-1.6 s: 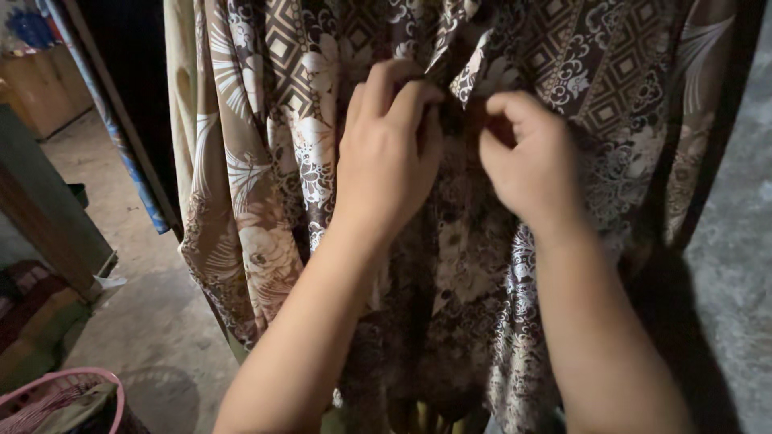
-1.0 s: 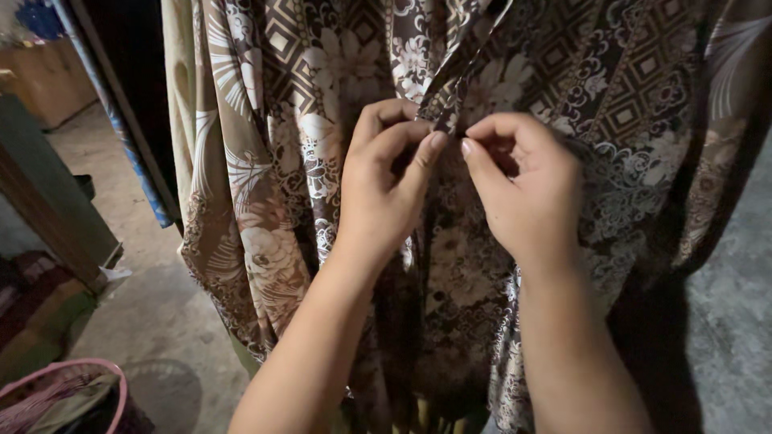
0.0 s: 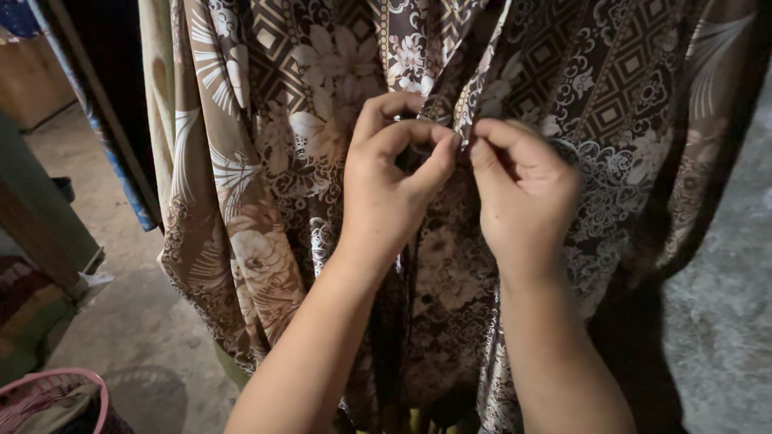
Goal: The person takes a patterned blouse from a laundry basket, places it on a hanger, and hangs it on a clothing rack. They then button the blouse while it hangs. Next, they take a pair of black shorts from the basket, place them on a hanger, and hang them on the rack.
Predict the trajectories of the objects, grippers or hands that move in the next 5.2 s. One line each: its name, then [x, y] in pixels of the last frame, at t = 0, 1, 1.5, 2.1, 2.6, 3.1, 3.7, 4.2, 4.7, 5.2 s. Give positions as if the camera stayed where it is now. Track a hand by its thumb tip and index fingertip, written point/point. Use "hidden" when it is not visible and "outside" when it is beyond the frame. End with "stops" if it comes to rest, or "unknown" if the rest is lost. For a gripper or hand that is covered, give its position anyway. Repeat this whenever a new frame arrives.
brown patterned blouse: [464, 181] [467, 177] [466, 170] [473, 186] [463, 192] [459, 185] [459, 180] [454, 184] [440, 195] [454, 191]
left hand: [452, 143]/[442, 136] [460, 147]/[455, 137] [455, 212]/[428, 174] [427, 231]/[417, 225] [422, 236]/[418, 234] [420, 237]/[421, 234] [429, 237]/[427, 237] [425, 246]/[427, 239] [410, 267]/[402, 255] [413, 278]/[400, 259]
right hand: [472, 142]/[476, 122] [495, 148]/[494, 138] [485, 169]/[478, 153] [444, 229]/[451, 215] [444, 244]/[450, 231] [442, 241]/[445, 227] [447, 241]/[446, 224] [430, 252]/[443, 227] [428, 263]/[428, 257] [456, 262]/[454, 253]

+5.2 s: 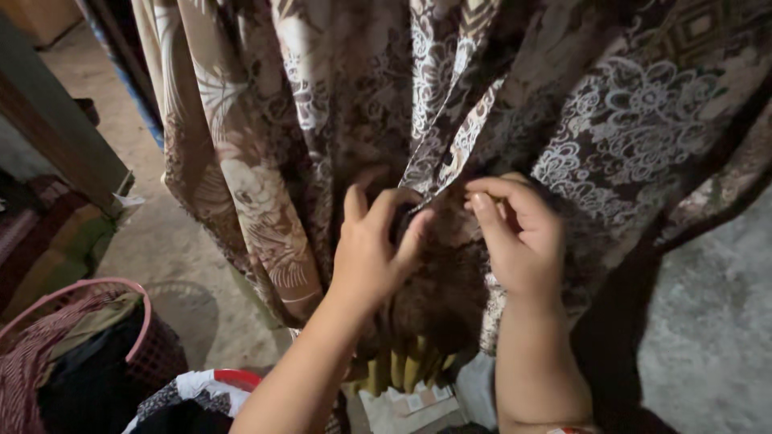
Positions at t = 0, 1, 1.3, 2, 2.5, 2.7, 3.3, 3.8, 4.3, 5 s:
brown patterned blouse: [476, 121] [495, 132] [494, 134] [494, 137] [496, 137] [493, 139] [493, 135] [496, 130] [496, 133] [501, 134]
left hand: [424, 218]/[411, 197] [440, 248]/[432, 241] [439, 260]/[435, 250] [433, 264]/[440, 253] [446, 263]/[445, 261] [444, 262]/[443, 261] [442, 273]/[436, 269] [417, 258]/[422, 248] [417, 268]/[415, 263] [425, 291]/[425, 284]
right hand: [472, 202]/[471, 192] [479, 237]/[488, 230] [458, 260]/[465, 251] [461, 260]/[466, 252] [459, 269]/[461, 255] [444, 287]/[460, 255] [462, 272]/[465, 263] [489, 249]/[473, 242] [449, 276]/[467, 262] [469, 283]/[464, 281]

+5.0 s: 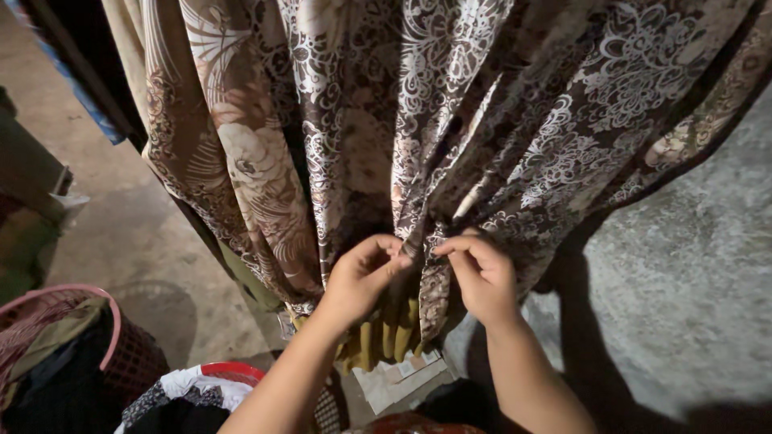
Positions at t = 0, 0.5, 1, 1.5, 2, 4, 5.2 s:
brown patterned blouse: [470, 96] [478, 102] [480, 104] [470, 104] [458, 109] [415, 63] [354, 230]
left hand: [405, 262]/[405, 255] [411, 271]/[414, 261] [415, 273]/[418, 265] [412, 270]/[414, 269] [405, 272]/[405, 272] unknown
right hand: [447, 250]/[442, 248] [438, 263]/[439, 254] [436, 266]/[437, 258] [432, 273]/[434, 264] [415, 288]/[428, 269] outside [271, 333]/[251, 335]

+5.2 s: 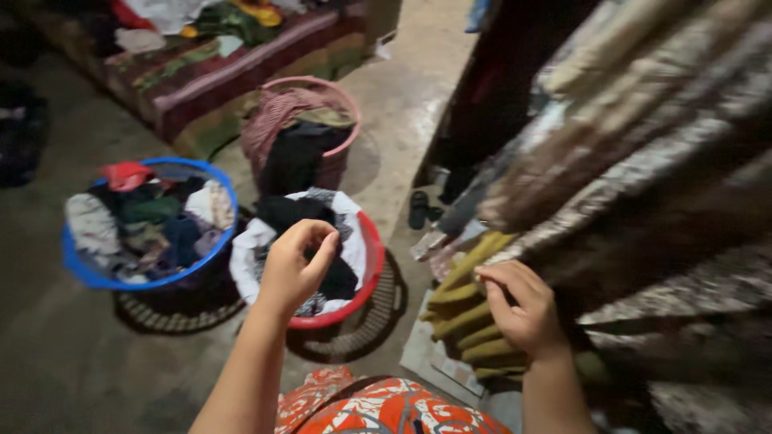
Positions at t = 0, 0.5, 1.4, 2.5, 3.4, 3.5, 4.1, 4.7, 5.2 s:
black shorts: [308, 235] [308, 235] [308, 235] [305, 226] [317, 187] [301, 184] [282, 221] [292, 182] [286, 187]
left hand: [334, 239]/[331, 237] [172, 278]/[173, 278] [222, 206]/[223, 207] [267, 259]/[268, 259] [272, 125]/[315, 138] [285, 129]/[326, 146] [292, 193]/[316, 209] [275, 159]/[291, 160] [257, 172]/[267, 174]
right hand: [492, 280]/[485, 268] [304, 290]/[298, 281] [304, 224]/[302, 223] [321, 190]/[320, 192] [448, 244]/[456, 241] [414, 239]/[421, 235] [318, 188]/[318, 181] [324, 163]/[299, 164] [329, 169]/[332, 160]

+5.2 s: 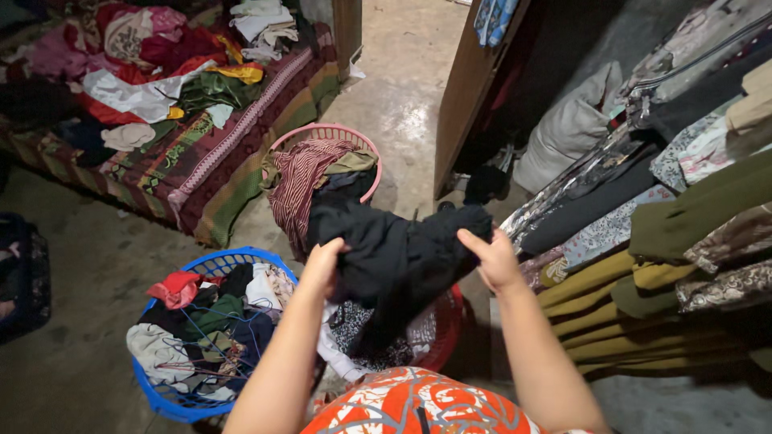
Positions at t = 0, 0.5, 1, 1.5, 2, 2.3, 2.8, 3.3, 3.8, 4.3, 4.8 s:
black shorts: [398, 259] [428, 303] [413, 284] [389, 287] [371, 323] [366, 357] [340, 391] [272, 396] [240, 379] [248, 384] [240, 403]
blue wire hanger: [239, 332] [239, 332] [239, 332] [239, 332] [239, 332] [239, 332] [239, 332] [239, 332] [260, 313] [255, 309] [178, 247]
red wire hanger: [268, 356] [268, 356] [268, 356] [268, 356] [268, 356] [268, 356] [268, 356] [268, 356] [268, 356] [238, 355] [188, 352]
left hand: [349, 246]/[355, 243] [413, 282]/[423, 253] [356, 237]/[351, 235] [322, 244]/[322, 237] [351, 302]/[345, 267] [355, 329]/[354, 303] [303, 405]/[298, 381] [292, 390]/[289, 371] [281, 374]/[278, 355] [284, 379]/[280, 362] [259, 404]/[257, 370]
right hand: [460, 234]/[457, 221] [444, 276]/[442, 266] [493, 230]/[496, 222] [469, 234]/[468, 223] [399, 276]/[392, 268] [361, 304]/[356, 300] [318, 301]/[316, 305] [286, 317]/[285, 322] [298, 303]/[300, 312] [280, 269]/[279, 278] [265, 229]/[249, 233]

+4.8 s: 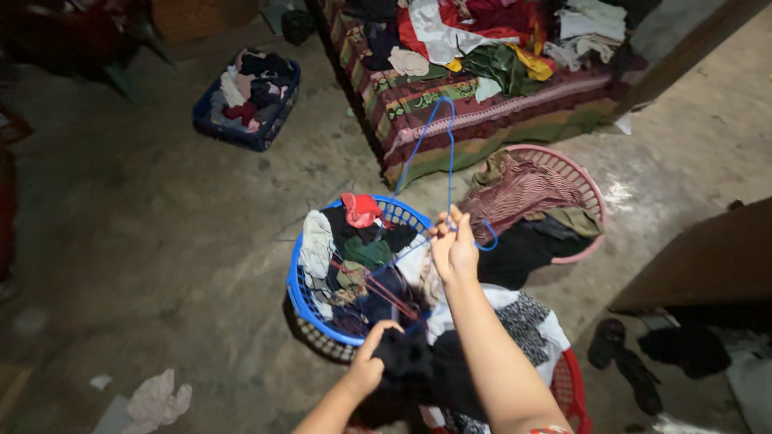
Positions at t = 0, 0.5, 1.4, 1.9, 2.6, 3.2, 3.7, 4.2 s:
black shorts: [422, 371] [409, 346] [404, 313] [448, 333] [522, 358] [492, 325] [487, 320] [502, 349]
blue wire hanger: [432, 199] [449, 162] [569, 210] [595, 266] outside [675, 370] [681, 384] [656, 401]
red wire hanger: [384, 289] [345, 244] [367, 205] [405, 289] stops
left hand: [384, 362]/[399, 333] [359, 313]/[336, 268] [375, 261]/[379, 257] [449, 277]/[466, 276] [564, 283]/[578, 282] [456, 205]/[471, 187] [446, 195]/[460, 185] [519, 252]/[534, 242]
right hand: [469, 216]/[452, 210] [498, 189]/[482, 183] [579, 221]/[551, 235] [591, 271]/[568, 278] outside [601, 324]/[586, 341] [597, 335]/[585, 353] [545, 327]/[542, 334]

